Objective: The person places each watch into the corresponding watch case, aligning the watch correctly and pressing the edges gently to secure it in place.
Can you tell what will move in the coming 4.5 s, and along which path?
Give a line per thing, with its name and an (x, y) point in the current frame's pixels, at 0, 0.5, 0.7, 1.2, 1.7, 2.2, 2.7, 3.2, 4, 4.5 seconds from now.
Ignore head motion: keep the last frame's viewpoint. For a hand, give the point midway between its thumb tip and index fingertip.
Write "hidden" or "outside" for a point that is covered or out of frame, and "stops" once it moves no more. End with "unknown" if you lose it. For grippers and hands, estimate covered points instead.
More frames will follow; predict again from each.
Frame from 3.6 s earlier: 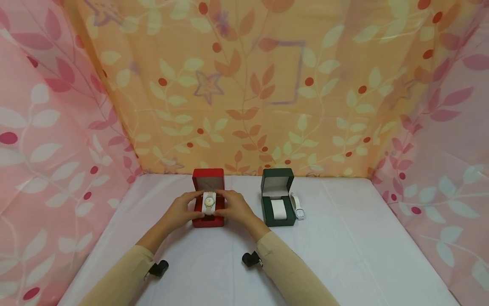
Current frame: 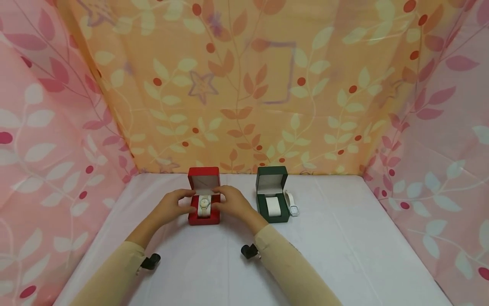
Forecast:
left hand: (194, 201) (184, 196) (181, 192) (182, 181) (186, 176) (189, 175) (190, 177) (189, 179) (189, 182) (189, 185)
right hand: (211, 198) (217, 193) (220, 189) (220, 180) (217, 174) (216, 174) (216, 175) (216, 177) (215, 177) (216, 185)

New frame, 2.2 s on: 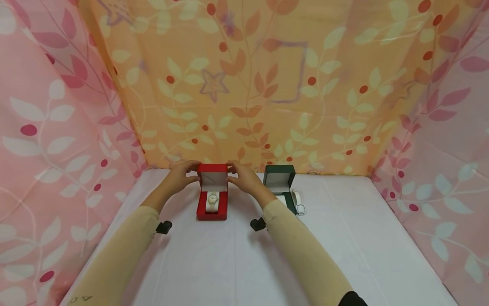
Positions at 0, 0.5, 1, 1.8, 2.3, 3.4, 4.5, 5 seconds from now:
left hand: (199, 171) (199, 173) (198, 175) (198, 179) (198, 181) (197, 186) stops
right hand: (225, 171) (225, 172) (224, 174) (224, 174) (224, 182) (223, 187) (224, 189) (223, 191)

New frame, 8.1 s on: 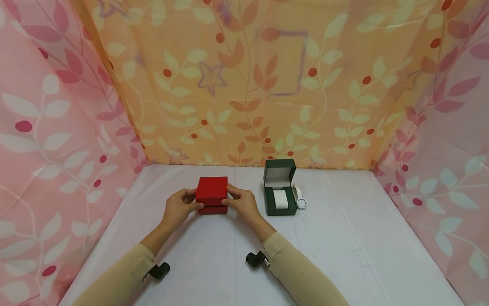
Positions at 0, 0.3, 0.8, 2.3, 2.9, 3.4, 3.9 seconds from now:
left hand: (199, 199) (198, 200) (198, 201) (195, 200) (198, 198) (210, 200) (225, 203)
right hand: (222, 194) (222, 194) (223, 196) (225, 200) (234, 203) (247, 206) (262, 206)

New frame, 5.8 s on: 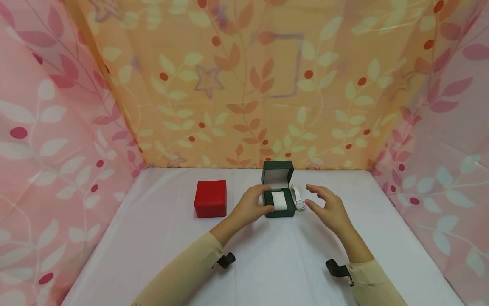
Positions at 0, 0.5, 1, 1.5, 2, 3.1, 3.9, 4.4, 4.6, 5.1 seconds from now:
plain white watch cushion: (279, 201) (279, 201) (279, 201) (279, 199) (279, 200) (279, 200) (279, 197) (277, 194) (273, 193) (263, 193)
left hand: (272, 199) (274, 200) (275, 199) (276, 200) (276, 201) (277, 200) (279, 198) (277, 195) (272, 194) (264, 194)
right hand: (306, 195) (308, 194) (310, 195) (309, 196) (307, 198) (301, 203) (303, 204) (305, 202) (304, 202) (298, 202)

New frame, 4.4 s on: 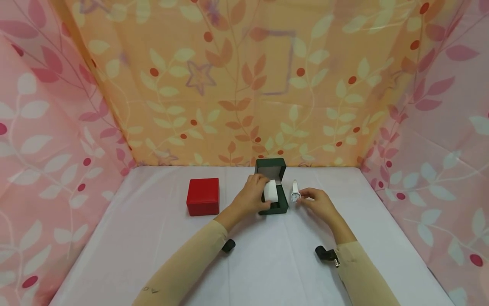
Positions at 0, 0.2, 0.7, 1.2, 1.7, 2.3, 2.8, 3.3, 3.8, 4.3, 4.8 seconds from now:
plain white watch cushion: (270, 191) (266, 190) (256, 190) (250, 198) (244, 203) (245, 212) (247, 215) (249, 216) (247, 213) (244, 210) (245, 208)
white square-faced watch: (296, 196) (295, 196) (289, 197) (280, 200) (271, 204) (263, 211) (260, 213) (256, 213) (253, 207) (251, 203) (252, 200)
left hand: (269, 192) (265, 192) (256, 191) (250, 200) (243, 206) (243, 216) (245, 219) (247, 218) (245, 214) (242, 210) (243, 209)
right hand: (297, 199) (297, 199) (290, 199) (281, 202) (272, 207) (264, 213) (261, 215) (258, 213) stops

